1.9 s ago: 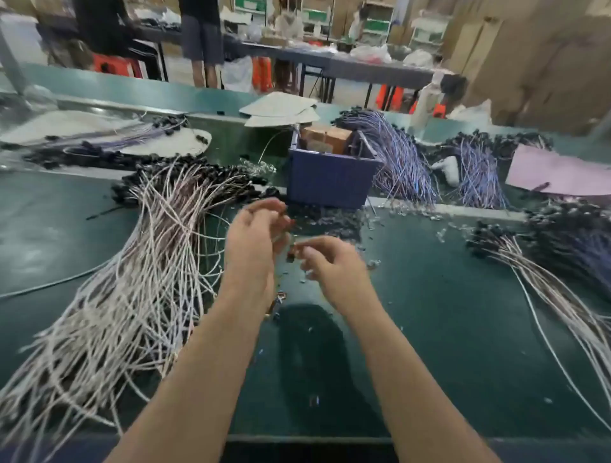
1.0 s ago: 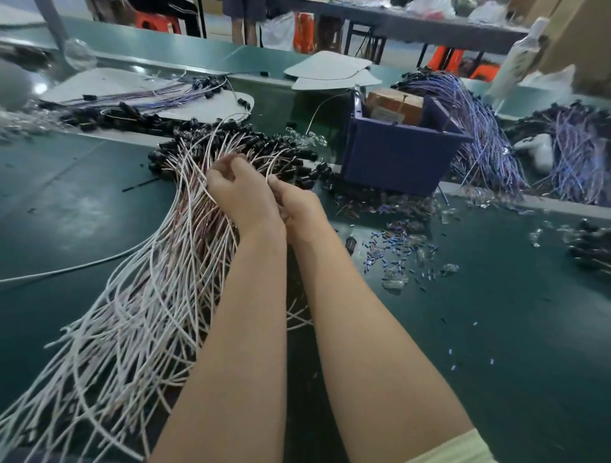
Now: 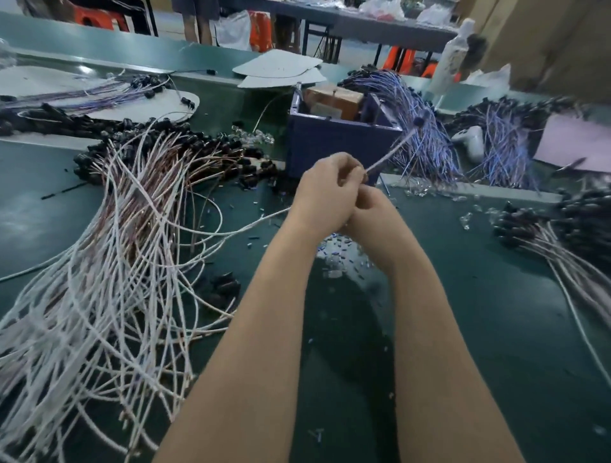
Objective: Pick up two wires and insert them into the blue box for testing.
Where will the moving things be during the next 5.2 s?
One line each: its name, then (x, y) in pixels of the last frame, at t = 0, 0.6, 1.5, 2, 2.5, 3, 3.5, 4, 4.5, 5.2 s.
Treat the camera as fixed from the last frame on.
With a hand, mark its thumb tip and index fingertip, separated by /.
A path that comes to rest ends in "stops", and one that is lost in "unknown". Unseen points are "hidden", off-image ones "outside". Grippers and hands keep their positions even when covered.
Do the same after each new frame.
white and brown wire pair with black socket: (286, 211) (425, 195) (432, 221) (357, 231) (361, 289) (338, 247) (351, 279) (351, 263) (346, 261) (346, 260)
left hand: (356, 169)/(365, 177) (356, 197)/(359, 209) (355, 185)/(356, 192) (294, 193)/(307, 183) (340, 185)/(344, 197) (274, 163)/(280, 176) (292, 158)/(296, 156) (315, 151)/(318, 150) (322, 146)/(328, 148) (329, 149)/(331, 150)
right hand: (333, 208)/(317, 202) (370, 190)/(361, 196) (401, 187)/(388, 186) (382, 217)/(391, 215) (377, 202)/(377, 203) (395, 194)/(389, 198) (405, 169)/(400, 164) (384, 158)/(382, 147) (379, 162)/(375, 152) (377, 164)/(373, 153)

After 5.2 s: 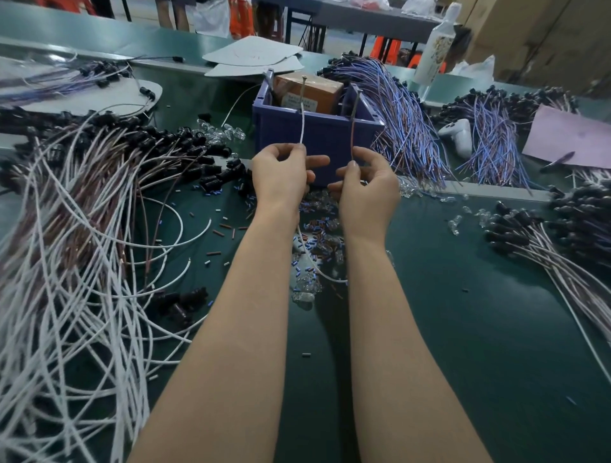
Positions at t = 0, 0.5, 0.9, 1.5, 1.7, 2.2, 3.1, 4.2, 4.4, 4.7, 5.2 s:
white and brown wire pair with black socket: (323, 275) (324, 274) (325, 274) (323, 273) (325, 273) (327, 268) (325, 271) (249, 255) (240, 261) (235, 267) (231, 258)
left hand: (300, 148)/(303, 149) (301, 151)/(306, 151) (300, 150)/(303, 151) (302, 151)/(306, 152) (300, 150)/(304, 151) (303, 146)/(314, 149) (306, 147)/(315, 151) (349, 207)/(347, 200) (346, 200)/(351, 194) (346, 201)/(346, 204) (341, 190)/(341, 194)
right hand: (355, 164)/(351, 151) (354, 164)/(348, 150) (354, 164)/(348, 149) (352, 164)/(347, 150) (352, 163)/(347, 148) (352, 162)/(345, 148) (350, 163)/(345, 149) (368, 216)/(368, 209) (356, 199)/(356, 198) (354, 198)/(350, 199) (361, 182)/(353, 198)

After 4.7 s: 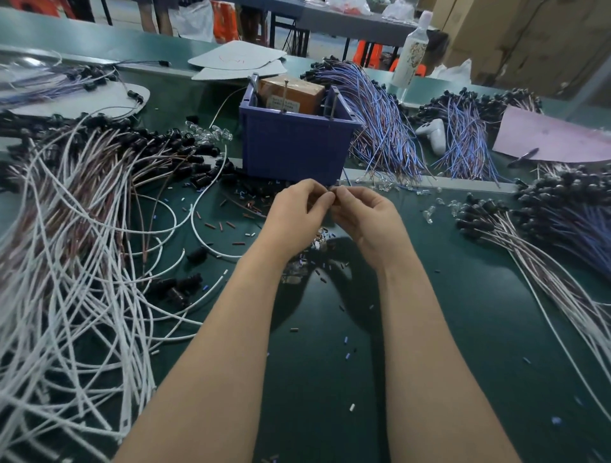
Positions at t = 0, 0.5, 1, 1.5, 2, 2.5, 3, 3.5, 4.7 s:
white and brown wire pair with black socket: (227, 256) (224, 247) (224, 248) (226, 247) (220, 227) (225, 230) (219, 236) (224, 244) (229, 234)
small clear bulb: hidden hidden hidden hidden hidden hidden hidden (329, 212) (325, 185)
left hand: (329, 193)/(329, 196) (323, 182)/(324, 187) (327, 188)/(326, 192) (324, 190)/(320, 196) (307, 160)/(302, 170) (308, 160)/(303, 173) (306, 169)/(300, 177) (308, 189)/(308, 181) (307, 194)/(320, 179)
right hand: (336, 190)/(332, 191) (342, 174)/(335, 189) (338, 179)/(335, 193) (334, 181)/(333, 198) (336, 194)/(332, 198) (348, 183)/(353, 182) (368, 196)/(361, 172) (339, 213)/(326, 202) (333, 183)/(328, 176)

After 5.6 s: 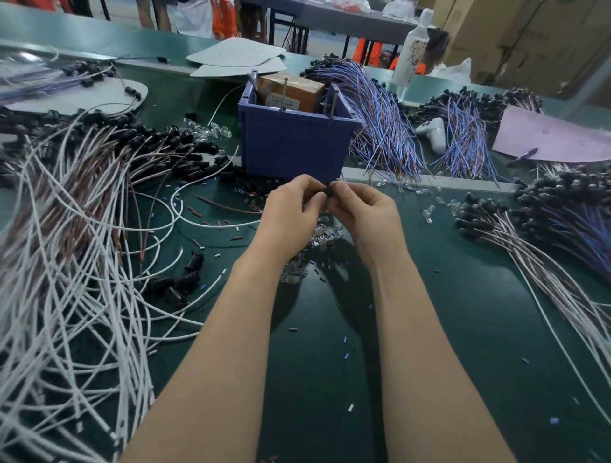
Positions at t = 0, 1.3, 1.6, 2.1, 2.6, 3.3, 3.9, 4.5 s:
white and brown wire pair with black socket: (234, 225) (315, 184) (310, 186) (307, 186) (316, 193) (315, 179) stops
left hand: (318, 191)/(323, 188) (284, 171)/(299, 177) (281, 164)/(296, 169) (217, 124)/(244, 125) (281, 137)/(303, 156) (287, 135)/(310, 148) stops
right hand: (335, 187)/(330, 188) (338, 175)/(331, 174) (331, 191)/(324, 198) (366, 177)/(357, 180) (346, 159)/(343, 143) (347, 156)/(342, 141) (340, 155)/(331, 139) (339, 155)/(330, 140)

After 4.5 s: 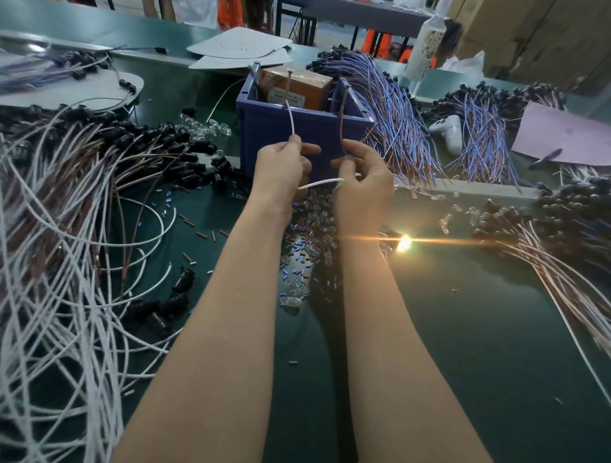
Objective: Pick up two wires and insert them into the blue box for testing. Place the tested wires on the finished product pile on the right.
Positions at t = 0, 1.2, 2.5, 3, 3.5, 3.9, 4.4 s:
white and brown wire pair with black socket: (321, 182) outside hidden hidden hidden hidden hidden
white and brown wire pair with black socket: hidden hidden hidden hidden (151, 152) (194, 184) (128, 182)
white and brown wire pair with black socket: hidden hidden hidden hidden (198, 266) (233, 236) (237, 264)
left hand: (294, 137)/(320, 151) (489, 208)/(507, 239) (202, 135)/(203, 122) (54, 148)/(51, 130) (90, 173)/(87, 164) (137, 180)/(156, 183) (156, 191)/(161, 171)
right hand: (350, 160)/(341, 144) (605, 226)/(595, 213) (239, 198)/(228, 195) unknown

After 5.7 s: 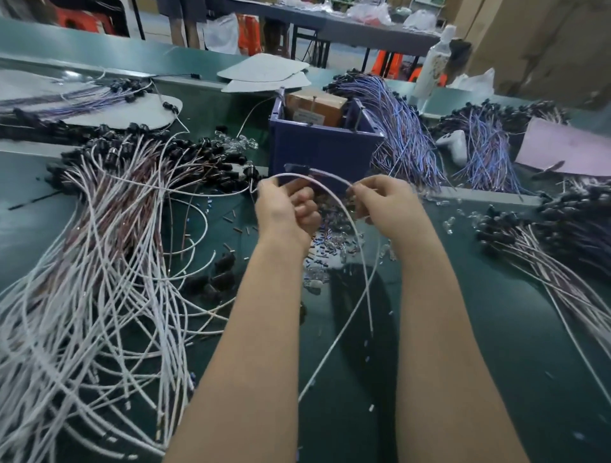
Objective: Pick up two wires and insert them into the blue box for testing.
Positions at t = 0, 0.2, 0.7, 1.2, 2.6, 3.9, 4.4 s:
white and brown wire pair with black socket: (378, 246) (383, 260) (382, 228) (373, 217) (372, 199) (421, 201) (420, 188)
white and brown wire pair with black socket: (339, 202) (306, 219) (316, 167) (257, 220) stops
left hand: (283, 180)/(308, 182) (243, 193)/(253, 194) (305, 171)/(288, 167) (367, 227)/(365, 220) (359, 199)/(357, 208) (365, 206)/(360, 213) (365, 204)/(360, 212)
right hand: (357, 187)/(346, 193) (446, 172)/(436, 169) (452, 208)/(438, 193) (422, 194)/(423, 195) (364, 196)/(362, 204) (415, 191)/(412, 196) (382, 187)/(373, 201)

